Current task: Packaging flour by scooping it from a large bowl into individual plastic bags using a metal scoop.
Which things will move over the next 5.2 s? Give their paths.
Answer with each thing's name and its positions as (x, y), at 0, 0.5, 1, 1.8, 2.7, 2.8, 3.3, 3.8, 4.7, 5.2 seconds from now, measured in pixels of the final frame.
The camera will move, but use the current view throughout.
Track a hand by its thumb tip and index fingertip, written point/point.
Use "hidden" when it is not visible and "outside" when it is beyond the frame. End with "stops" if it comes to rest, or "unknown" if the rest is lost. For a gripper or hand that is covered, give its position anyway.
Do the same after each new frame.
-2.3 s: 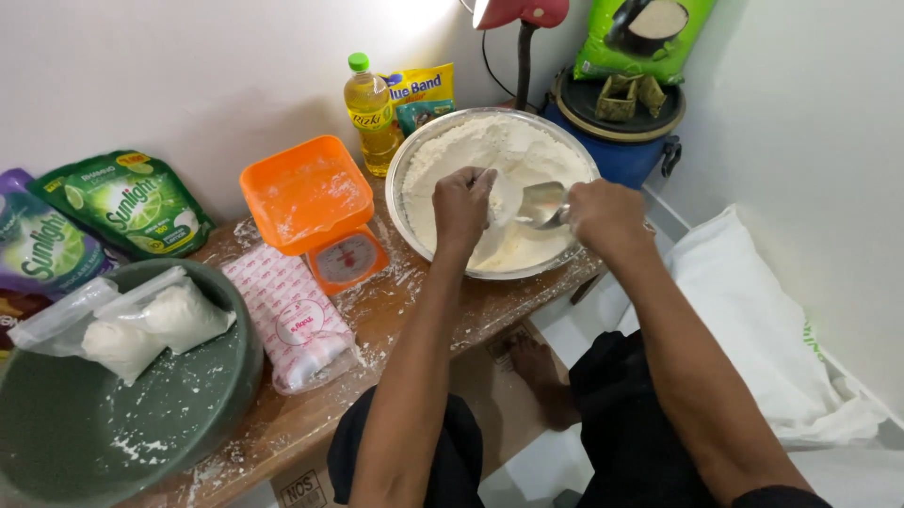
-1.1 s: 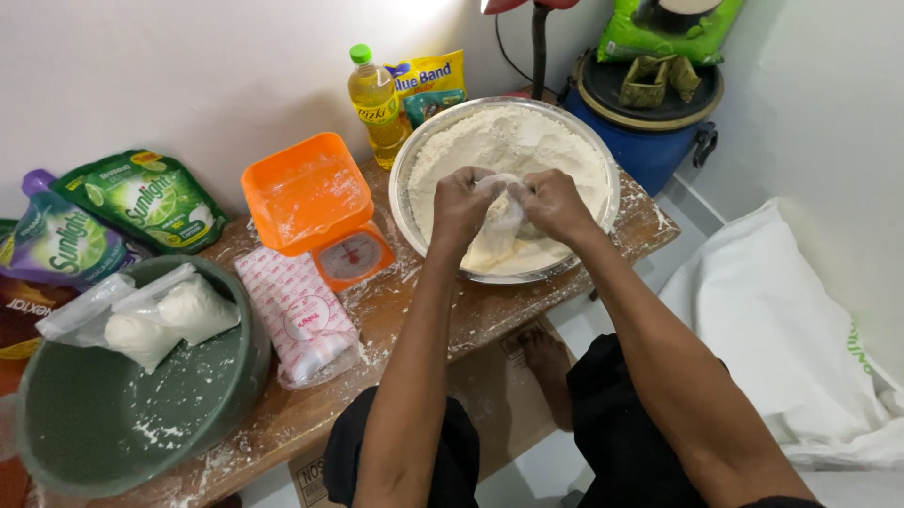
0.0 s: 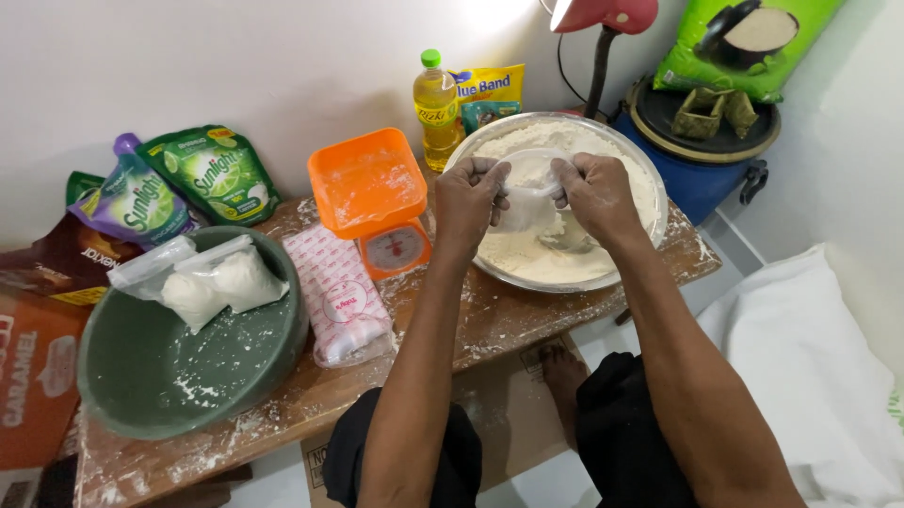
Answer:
clear plastic bag of flour: (530, 190) (456, 164) (352, 153) (353, 171) (352, 179) (352, 179) (352, 179) (352, 179) (356, 166) (349, 159)
left hand: (506, 162)/(501, 170) (425, 127)/(425, 139) (315, 120)/(317, 131) (311, 136)/(311, 152) (317, 277)/(324, 278) (325, 279)/(330, 280) (321, 291)/(328, 291) (326, 247)/(336, 248) (337, 146)/(329, 156) (320, 140)/(328, 151)
right hand: (556, 160)/(553, 186) (485, 112)/(495, 147) (373, 114)/(391, 140) (370, 141)/(395, 166) (461, 239)/(467, 257) (462, 246)/(467, 261) (468, 248)/(473, 261) (441, 221)/(445, 236) (367, 142)/(378, 167) (371, 140)/(374, 158)

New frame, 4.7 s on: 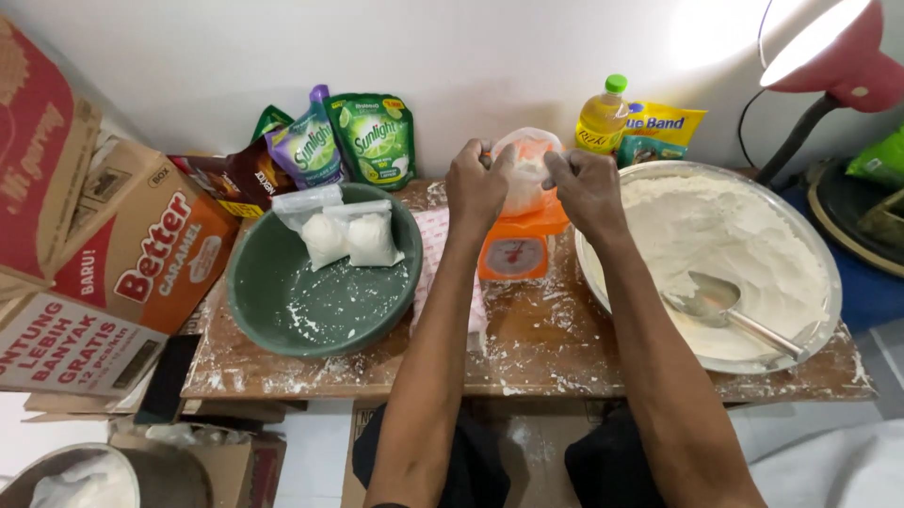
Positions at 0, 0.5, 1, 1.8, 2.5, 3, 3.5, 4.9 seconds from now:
metal scoop: (715, 301) (715, 301) (715, 301) (715, 301) (715, 301) (715, 301) (709, 304) (754, 286)
clear plastic bag of flour: (524, 174) (524, 167) (548, 157) (647, 204) (682, 270) (683, 275) (668, 273) (674, 282)
left hand: (514, 150)/(498, 156) (507, 141)/(507, 154) (523, 127)/(529, 135) (640, 165)/(622, 178) (692, 226)/(676, 233) (692, 233)/(688, 239) (671, 231)/(667, 236) (692, 238)/(681, 250)
right hand: (543, 154)/(543, 181) (550, 153)/(545, 171) (582, 138)/(572, 157) (688, 176)/(676, 198) (708, 238)/(707, 261) (731, 293)/(738, 291) (733, 324)/(736, 331) (776, 309)/(829, 343)

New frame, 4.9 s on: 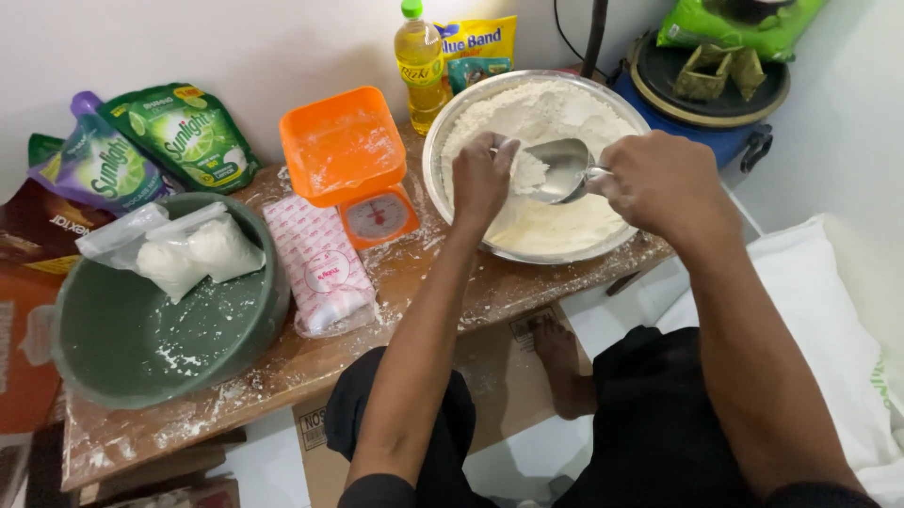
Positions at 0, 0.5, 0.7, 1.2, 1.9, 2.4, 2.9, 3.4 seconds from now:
metal scoop: (562, 171) (547, 157) (576, 150) (569, 197) (564, 206) stops
clear plastic bag of flour: (514, 189) (520, 175) (522, 174) (517, 186) (530, 198) (531, 189) (522, 163) (482, 144)
left hand: (516, 142)/(512, 157) (516, 138)/(514, 153) (516, 138)/(514, 153) (514, 141)/(516, 145) (538, 153)/(539, 152) (505, 179)/(501, 153) (500, 134)/(483, 124) (451, 94)/(435, 89)
right hand: (586, 186)/(630, 202) (586, 139)/(609, 175) (605, 159)/(658, 183) (588, 209)/(601, 203) (556, 174)/(560, 193) (555, 154)/(550, 180) (560, 128)/(554, 158) (524, 90)/(522, 126)

